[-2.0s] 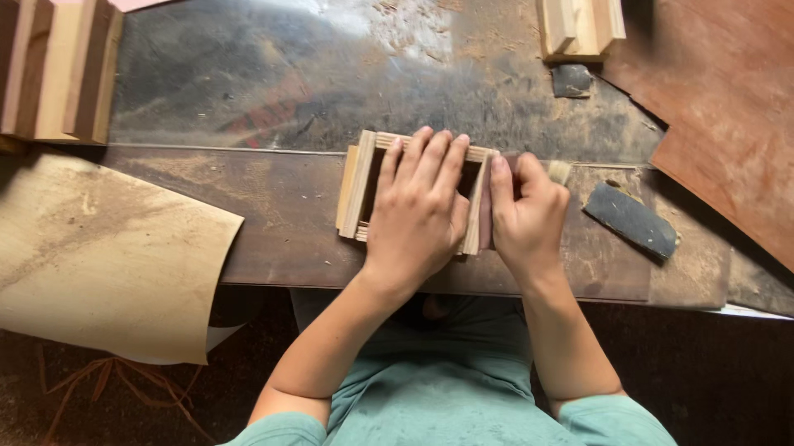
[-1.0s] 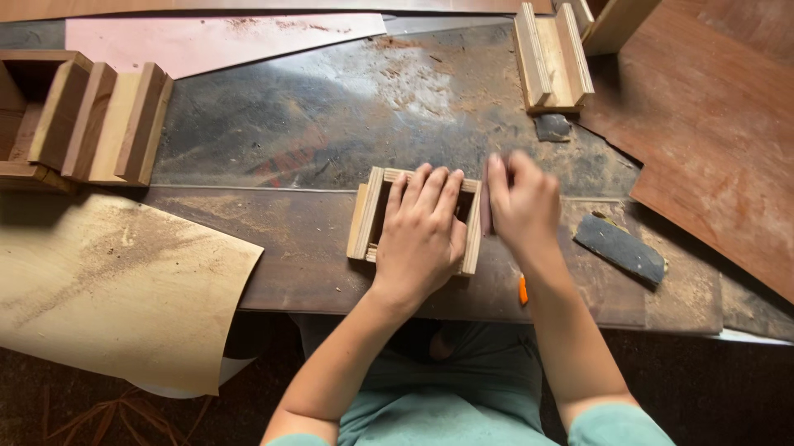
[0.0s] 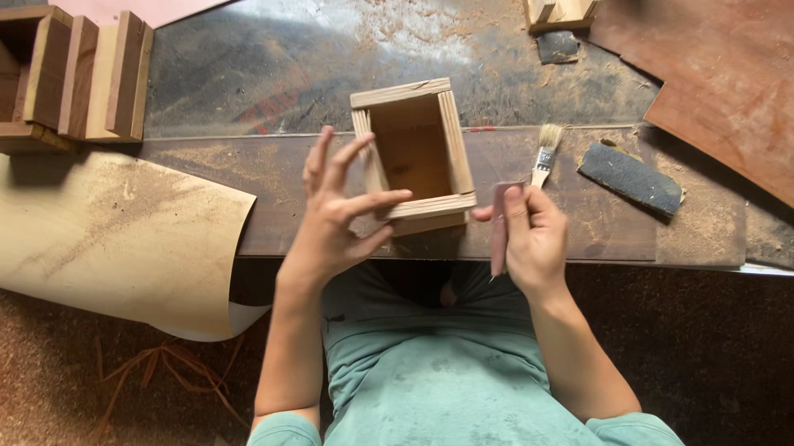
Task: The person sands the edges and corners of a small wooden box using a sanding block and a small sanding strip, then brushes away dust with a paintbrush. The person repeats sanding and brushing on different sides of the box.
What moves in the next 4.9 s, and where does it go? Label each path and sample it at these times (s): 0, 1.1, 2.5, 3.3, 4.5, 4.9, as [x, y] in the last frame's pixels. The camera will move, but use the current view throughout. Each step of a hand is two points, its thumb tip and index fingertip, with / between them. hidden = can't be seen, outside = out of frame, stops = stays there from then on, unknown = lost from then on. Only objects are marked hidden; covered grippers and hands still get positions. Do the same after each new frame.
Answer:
folded reddish-brown sandpaper: [500, 228] [448, 199] [442, 126] hidden [497, 163] [460, 159]
left hand: [394, 230]/[403, 199] [441, 185]/[425, 200] stops
right hand: [514, 192]/[493, 212] [442, 153]/[461, 174] [439, 85]/[460, 107] [434, 145]/[459, 162] [472, 116]/[500, 134] [447, 119]/[469, 134]

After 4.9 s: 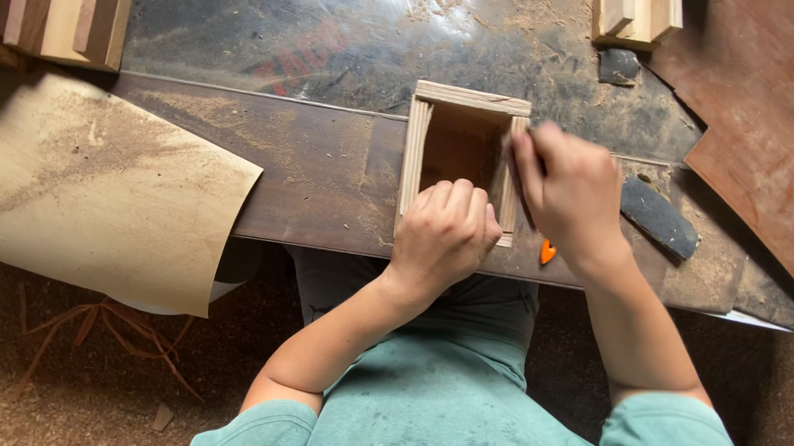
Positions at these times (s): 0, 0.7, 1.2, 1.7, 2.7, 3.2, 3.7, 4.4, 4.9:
folded reddish-brown sandpaper: [519, 180] hidden hidden [565, 171] [514, 135] [506, 144] [522, 135] [516, 114] [509, 115]
right hand: [516, 132]/[533, 152] [494, 199]/[512, 213] [497, 182]/[529, 210] [556, 129]/[571, 159] [530, 120]/[514, 155] [508, 108]/[523, 144] [512, 111]/[531, 143] [515, 83]/[534, 126] [508, 79]/[528, 115]

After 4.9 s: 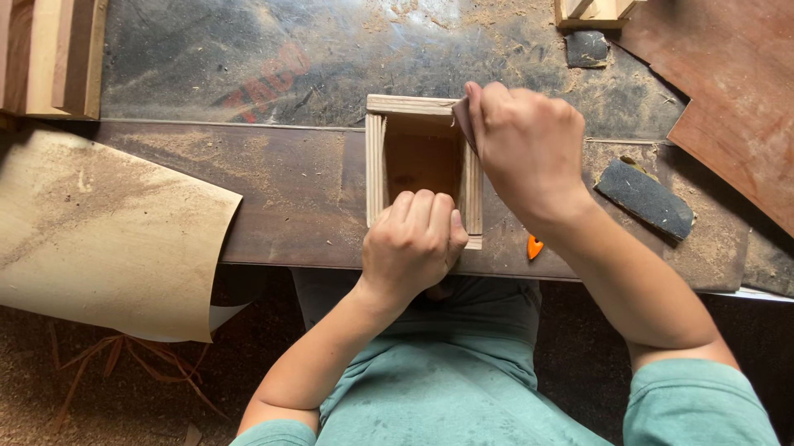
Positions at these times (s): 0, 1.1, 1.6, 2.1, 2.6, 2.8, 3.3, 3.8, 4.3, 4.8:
small open plywood box: [424, 170] [422, 214] [422, 200] [482, 178] [480, 176] [478, 174] [479, 172] [417, 176] stops
folded reddish-brown sandpaper: [464, 123] [518, 180] stops
paintbrush with orange-tipped handle: [536, 244] [548, 209] [583, 214] [539, 309] [651, 242] [499, 311] [580, 280] [558, 176] [555, 182] [568, 170]
left hand: [456, 212]/[439, 220] [433, 254]/[423, 248] [438, 256]/[368, 197] [498, 240]/[453, 192] [496, 242]/[472, 204] [496, 245]/[470, 209] [489, 241]/[484, 219] [401, 257]/[385, 203] [495, 258]/[444, 152] [486, 248]/[450, 156]
right hand: [462, 87]/[490, 120] [528, 224]/[562, 225] [588, 230]/[609, 228] [547, 338]/[572, 338] [641, 272]/[655, 262] [507, 339]/[526, 331] [584, 307]/[595, 304] [581, 204]/[578, 197] [594, 189]/[580, 191] [601, 194]/[588, 192]

